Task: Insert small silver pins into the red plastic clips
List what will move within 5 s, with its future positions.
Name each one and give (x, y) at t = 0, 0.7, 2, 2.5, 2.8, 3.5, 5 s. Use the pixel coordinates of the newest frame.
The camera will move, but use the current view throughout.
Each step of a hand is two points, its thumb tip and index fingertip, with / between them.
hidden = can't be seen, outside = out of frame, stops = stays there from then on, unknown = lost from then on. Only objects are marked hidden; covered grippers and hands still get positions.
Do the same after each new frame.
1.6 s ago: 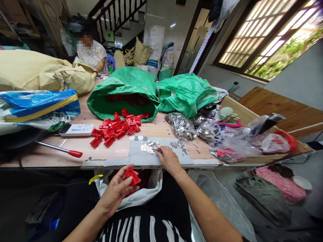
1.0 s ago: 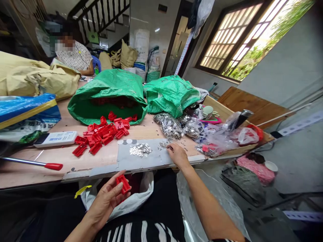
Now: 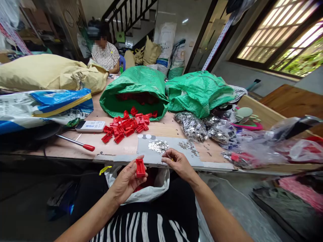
red plastic clip: (140, 167) (143, 173) (144, 177) (146, 172) (145, 170) (145, 174) (142, 165)
small yellow-handled pick tool: hidden hidden hidden (158, 167) (159, 165) (157, 171) (156, 158)
left hand: (138, 164)/(142, 157) (140, 164)/(146, 168) (143, 166)/(148, 161) (143, 164)/(147, 161) (149, 177)/(149, 163) (148, 178)/(148, 169) (146, 167)/(144, 159)
right hand: (162, 158)/(164, 158) (149, 165)/(146, 166) (149, 169)/(150, 168) (150, 169)/(154, 169) (151, 165)/(155, 166) (150, 174)/(150, 167) (149, 157)/(151, 159)

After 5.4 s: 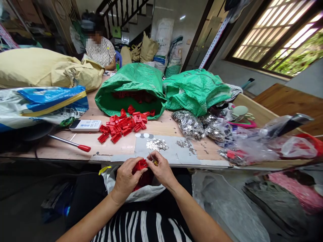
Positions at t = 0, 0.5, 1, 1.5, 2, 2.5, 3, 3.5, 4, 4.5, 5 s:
red plastic clip: (141, 165) (142, 163) (144, 164) (143, 162) (142, 162) (138, 156) (139, 155) (139, 156) (136, 160) (140, 165) (141, 170)
small yellow-handled pick tool: (154, 161) (156, 157) (156, 160) (157, 161) (155, 160) (151, 158) (146, 159) (145, 160) (151, 159) (148, 164) hidden
left hand: (145, 168)/(144, 159) (145, 166)/(144, 154) (147, 167)/(145, 153) (145, 164)/(143, 151) (146, 166)/(144, 155) (141, 159)/(142, 151) (142, 159)/(144, 151) (140, 160)/(144, 153) (141, 161)/(139, 154) (136, 160)/(139, 161) (138, 164)/(140, 164)
right hand: (147, 160)/(148, 160) (150, 158)/(151, 158) (150, 162)/(153, 163) (151, 162)/(153, 164) (148, 162)/(151, 162) (151, 161)/(147, 157) (149, 161)/(145, 160) (147, 159)/(145, 161) (152, 162)/(147, 158) (146, 169)/(141, 162) (147, 167)/(143, 169)

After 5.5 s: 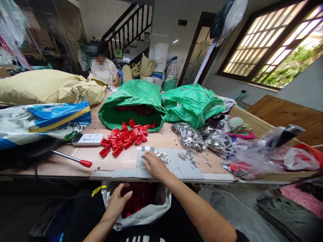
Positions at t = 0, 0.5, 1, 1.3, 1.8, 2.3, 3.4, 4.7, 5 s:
red plastic clip: hidden (142, 139) (138, 178) (139, 182) (140, 185) (141, 181) (140, 180) (145, 187) (145, 189)
left hand: (131, 191)/(130, 187) (135, 189)/(134, 184) (140, 182)/(141, 173) (142, 186)/(139, 178) (144, 189)/(140, 179) (144, 184)/(141, 175) (143, 184)/(142, 174) (148, 189)/(149, 180) (149, 193)/(149, 183)
right hand: (144, 161)/(141, 157) (138, 152)/(135, 147) (144, 189)/(137, 181) (187, 167)/(184, 165) (197, 165)/(195, 164) (192, 164)/(192, 165) (148, 178)/(146, 181) (146, 185)/(150, 182) (150, 190)/(152, 184)

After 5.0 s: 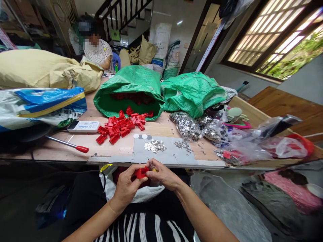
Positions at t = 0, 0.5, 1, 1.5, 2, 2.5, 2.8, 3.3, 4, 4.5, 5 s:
red plastic clip: (142, 173) (139, 167) (131, 160) (132, 157) (134, 158) (137, 160) stops
small yellow-handled pick tool: (152, 167) (150, 163) hidden hidden hidden hidden (149, 157) (145, 161) (144, 162) (147, 158) (149, 160)
left hand: (145, 176)/(146, 168) (142, 171)/(140, 163) (134, 162)/(131, 152) (132, 158)/(131, 149) (134, 157)/(133, 147) (137, 160)/(137, 149) (140, 162)/(138, 151) (140, 162)/(142, 152) (140, 162)/(143, 153) (141, 162)/(141, 154) (139, 163)/(140, 156)
right hand: (146, 173)/(148, 169) (146, 168)/(148, 166) (147, 141)/(145, 141) (145, 145)/(145, 147) (140, 160)/(141, 163) (143, 164)/(144, 163) (148, 159)/(144, 157) (148, 162)/(144, 160) (146, 162)/(143, 162) (149, 160)/(145, 158) (150, 163)/(146, 160)

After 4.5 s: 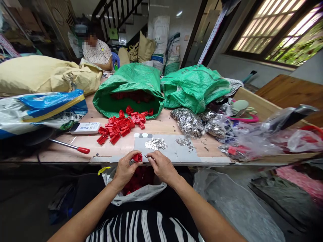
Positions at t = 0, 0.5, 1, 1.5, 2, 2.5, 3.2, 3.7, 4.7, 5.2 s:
red plastic clip: (138, 158) (136, 159) (139, 159) (139, 159) (139, 158) (137, 163) (134, 165) (131, 169) hidden hidden
red plastic clip: hidden hidden hidden hidden hidden hidden hidden hidden (130, 151) (139, 174)
small yellow-handled pick tool: (147, 157) (149, 160) (145, 162) (144, 162) (145, 163) (145, 164) (142, 163) hidden hidden hidden
left hand: (141, 162)/(141, 154) (140, 162)/(140, 155) (141, 163)/(142, 154) (141, 163)/(142, 154) (142, 163)/(143, 156) (133, 158)/(135, 158) (132, 159)/(135, 159) (130, 164)/(129, 167) (129, 170)/(125, 158) (144, 176)/(139, 170)
right hand: (149, 159)/(145, 157) (150, 162)/(146, 160) (147, 162)/(145, 163) (148, 162)/(146, 163) (147, 162)/(145, 163) (144, 168)/(138, 157) (141, 167)/(135, 160) (136, 154)/(132, 155) (134, 155)/(128, 150) (181, 156)/(178, 154)

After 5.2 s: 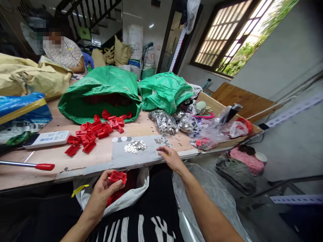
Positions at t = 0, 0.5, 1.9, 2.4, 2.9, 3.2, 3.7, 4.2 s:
red plastic clip: (118, 178) (118, 178) (114, 173) (116, 174) (118, 179) (118, 179) (108, 171) (106, 167)
left hand: (123, 180)/(119, 174) (124, 180)/(120, 172) (119, 175)/(116, 166) (120, 177)/(118, 167) (123, 181)/(123, 170) (123, 182)/(122, 173) (113, 172)/(109, 167) (111, 169)/(107, 164)
right hand: (159, 152)/(156, 151) (169, 145)/(166, 145) (121, 171)/(119, 174) (123, 171)/(127, 168) (122, 176)/(127, 170) (124, 178)/(128, 171) (130, 149)/(129, 150) (127, 145)/(126, 145)

